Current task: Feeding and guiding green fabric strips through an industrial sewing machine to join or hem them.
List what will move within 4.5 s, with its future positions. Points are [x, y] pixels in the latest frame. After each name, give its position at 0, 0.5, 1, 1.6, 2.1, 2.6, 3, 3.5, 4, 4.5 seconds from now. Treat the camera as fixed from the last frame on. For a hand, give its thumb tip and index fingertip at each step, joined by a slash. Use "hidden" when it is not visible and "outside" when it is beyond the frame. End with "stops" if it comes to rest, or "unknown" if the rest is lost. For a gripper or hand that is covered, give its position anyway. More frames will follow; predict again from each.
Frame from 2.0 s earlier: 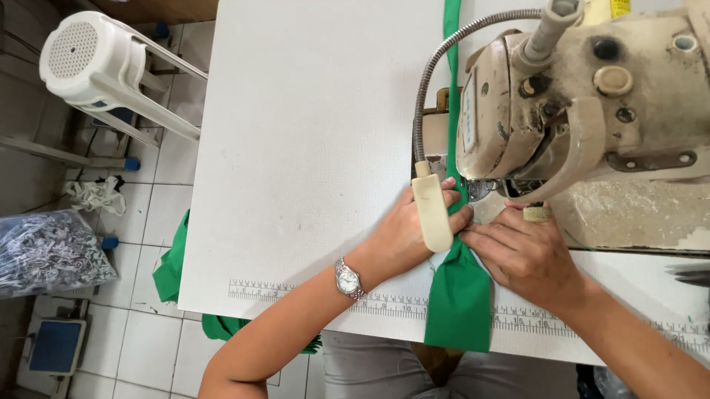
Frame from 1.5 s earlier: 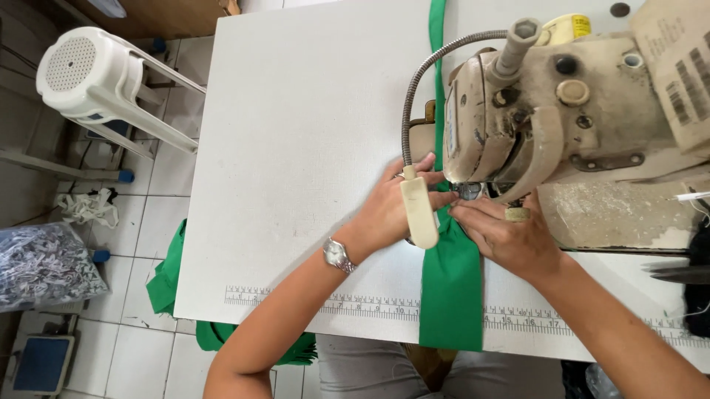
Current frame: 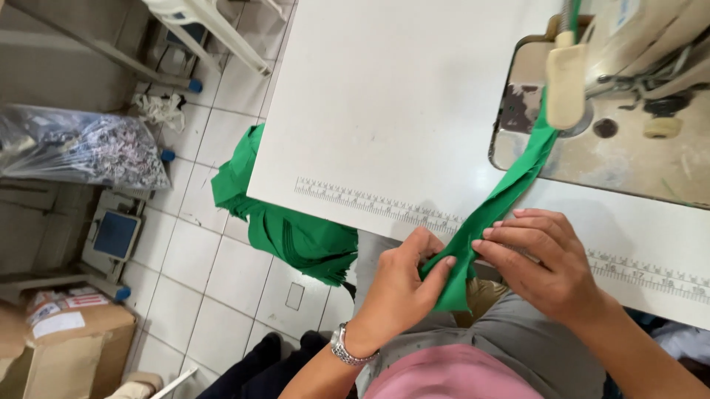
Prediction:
green fabric strip: [524, 172] [512, 164] [505, 156] [508, 145] [509, 148] [518, 147] [520, 146] [527, 156] [541, 167] [539, 202]
left hand: [448, 260]/[435, 262] [435, 247]/[433, 249] [422, 234]/[425, 228] [431, 242]/[437, 230] [450, 246]/[440, 233] [443, 237]/[443, 231] [459, 251]/[460, 243] [476, 258]/[475, 250] [509, 285]/[510, 275] [533, 175]/[552, 177]
right hand: [484, 253]/[479, 244] [478, 251]/[467, 250] [454, 235]/[448, 236] [446, 228]/[451, 228] [450, 228]/[453, 232] [509, 195]/[505, 183] [510, 196]/[504, 192] [503, 248]/[489, 242] [518, 270]/[510, 258] [536, 279]/[527, 275]

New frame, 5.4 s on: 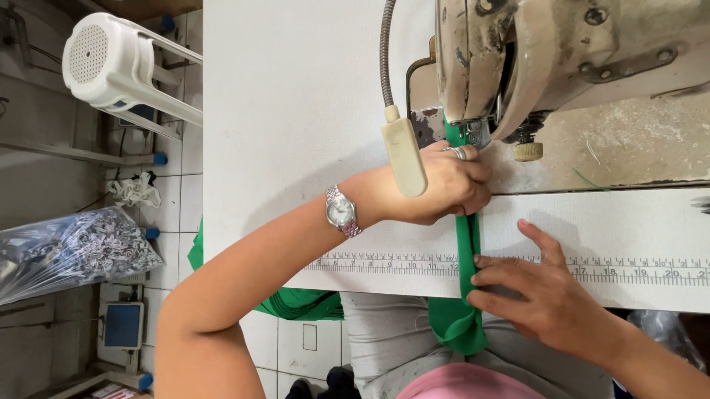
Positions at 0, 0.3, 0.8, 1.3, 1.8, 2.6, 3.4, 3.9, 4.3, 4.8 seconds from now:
green fabric strip: [466, 227] [463, 226] [467, 227] [471, 249] [471, 248] [464, 210] [465, 205] stops
left hand: [453, 195]/[452, 208] [455, 197]/[453, 206] [461, 199]/[469, 210] [460, 219]/[471, 232] [466, 217]/[482, 225] [455, 165]/[452, 176] [472, 160]/[487, 164] [457, 176]/[468, 159] [455, 177]/[467, 161] [463, 175]/[468, 161]
right hand: [497, 288]/[476, 298] [482, 295]/[470, 297] [482, 315]/[472, 304] [491, 313]/[478, 301] [488, 313]/[478, 302] [491, 306]/[475, 298] [497, 310]/[478, 298] [492, 309]/[476, 299] [488, 308]/[472, 299] [479, 315]/[462, 302]

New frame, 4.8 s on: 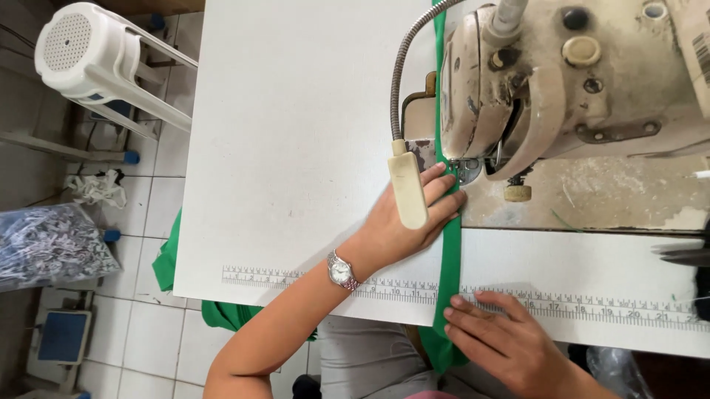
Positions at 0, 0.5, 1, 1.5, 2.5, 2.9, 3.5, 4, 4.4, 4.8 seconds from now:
green fabric strip: [451, 235] [443, 225] [449, 231] [447, 221] [448, 229] [449, 229] [452, 209] [457, 217] [453, 233] [449, 182]
left hand: [454, 206]/[461, 194] [448, 190]/[462, 186] [454, 208]/[453, 198] [447, 192]/[452, 188] [447, 214]/[448, 208] [439, 187]/[473, 183] [439, 177]/[447, 187] [435, 183]/[452, 190] [450, 196]/[467, 191] [451, 214]/[464, 204]
right hand: [464, 346]/[447, 331] [444, 333]/[429, 317] [462, 326]/[445, 316] [457, 303]/[440, 296] [465, 287]/[448, 279] [464, 283]/[449, 275] [449, 268]/[442, 265] [472, 268]/[462, 276] [464, 267]/[458, 277] [462, 272]/[454, 276]

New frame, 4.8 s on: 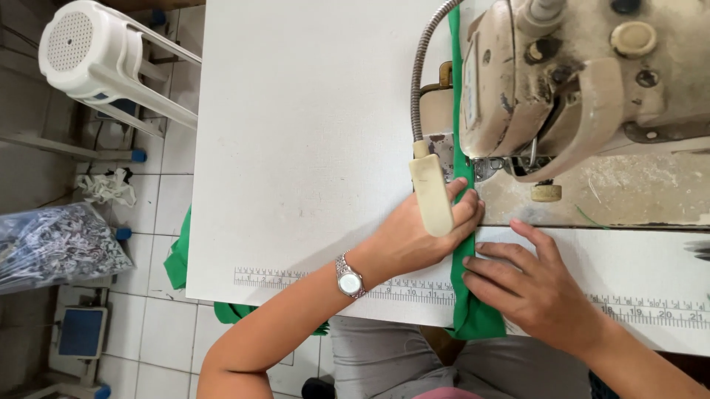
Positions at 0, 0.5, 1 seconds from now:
green fabric strip: [464, 183] [459, 170] [466, 187]
left hand: [465, 216]/[479, 206] [465, 198]/[477, 203] [459, 209]/[473, 201]
right hand: [479, 277]/[470, 281] [473, 272]/[462, 271] [478, 262]/[467, 258]

